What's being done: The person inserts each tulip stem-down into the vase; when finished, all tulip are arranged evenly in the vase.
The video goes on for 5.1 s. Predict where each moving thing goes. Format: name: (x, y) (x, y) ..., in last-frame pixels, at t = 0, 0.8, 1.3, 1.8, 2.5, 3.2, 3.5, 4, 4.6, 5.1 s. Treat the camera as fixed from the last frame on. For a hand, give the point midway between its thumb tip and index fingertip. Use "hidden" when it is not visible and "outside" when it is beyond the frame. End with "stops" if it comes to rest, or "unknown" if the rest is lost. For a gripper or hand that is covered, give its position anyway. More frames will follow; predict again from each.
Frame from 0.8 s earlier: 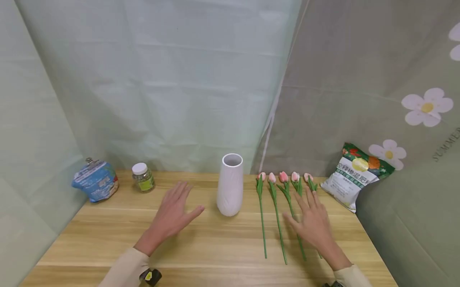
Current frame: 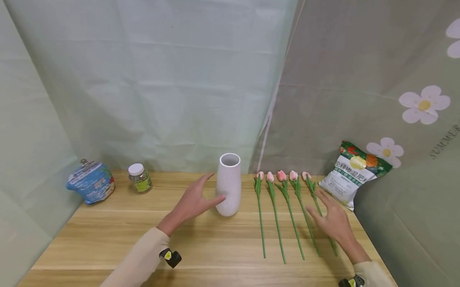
pink tulip with green stem: (317, 203) (317, 203) (317, 203) (318, 204) (319, 204) (325, 192) (324, 185) (324, 174) (318, 167) (314, 156)
right hand: (305, 200) (311, 200) (311, 205) (311, 206) (315, 206) (319, 194) (319, 188) (318, 177) (310, 170) (305, 159)

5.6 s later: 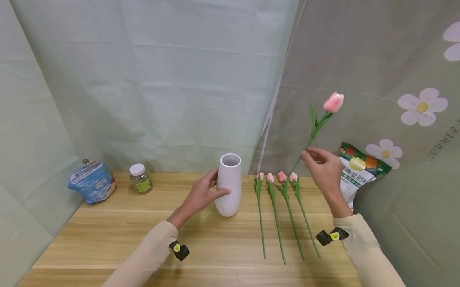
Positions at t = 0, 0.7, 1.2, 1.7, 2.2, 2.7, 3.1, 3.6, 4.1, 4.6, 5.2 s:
pink tulip with green stem: (307, 147) (310, 133) (314, 122) (300, 119) (284, 126) (270, 136) (262, 142) (253, 148) (247, 151) (241, 154) (228, 159)
right hand: (297, 151) (298, 137) (299, 126) (284, 122) (268, 131) (256, 141) (249, 147) (240, 153) (235, 158) stops

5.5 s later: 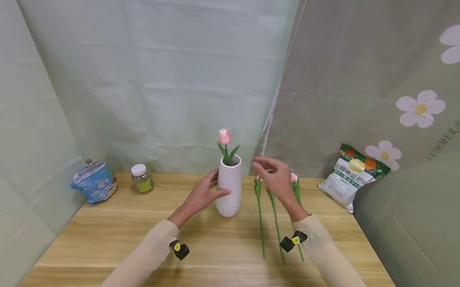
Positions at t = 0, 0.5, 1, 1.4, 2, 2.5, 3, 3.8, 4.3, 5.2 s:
pale pink tulip with green stem: (299, 195) (299, 195) (299, 195) (299, 195) (299, 195) (299, 195) (299, 195) (302, 205) (304, 204) (312, 187)
right hand: (247, 163) (264, 172) (276, 184) (286, 194) (295, 202) (295, 206) (294, 207) (295, 207) (298, 207) (305, 189)

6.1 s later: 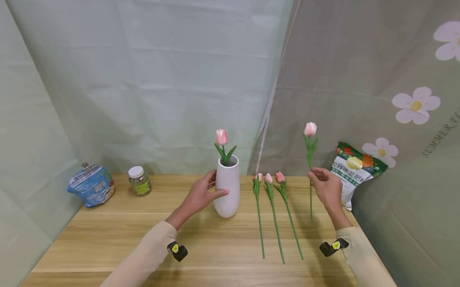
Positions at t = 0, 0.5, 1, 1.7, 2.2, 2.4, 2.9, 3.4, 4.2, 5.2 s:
pale pink tulip with green stem: (310, 168) (308, 161) (308, 153) (308, 143) (308, 133) (308, 129) (306, 119) (295, 120) (268, 137) (245, 150)
right hand: (303, 171) (299, 164) (299, 156) (297, 146) (295, 137) (294, 133) (292, 123) (280, 124) (254, 142) (232, 159)

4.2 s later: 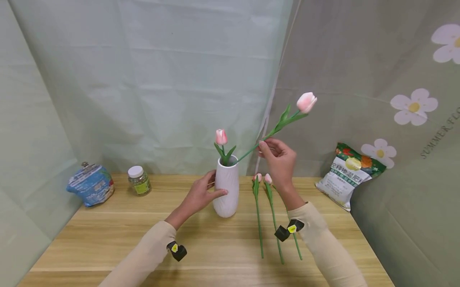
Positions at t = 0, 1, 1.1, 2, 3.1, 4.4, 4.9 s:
pale pink tulip with green stem: (267, 137) (245, 151) (243, 152) (235, 158) (227, 161) stops
right hand: (254, 142) (231, 159) (231, 160) (228, 162) (252, 168) (281, 200) (281, 205)

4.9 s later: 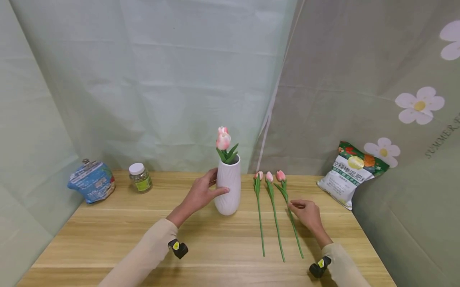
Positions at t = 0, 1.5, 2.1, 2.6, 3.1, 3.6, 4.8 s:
deeper pink tulip with green stem: (289, 206) (290, 205) (295, 195) (297, 185) (300, 175) (304, 165) (309, 148)
right hand: (283, 204) (282, 207) (288, 199) (290, 187) (291, 177) (295, 167) (298, 151)

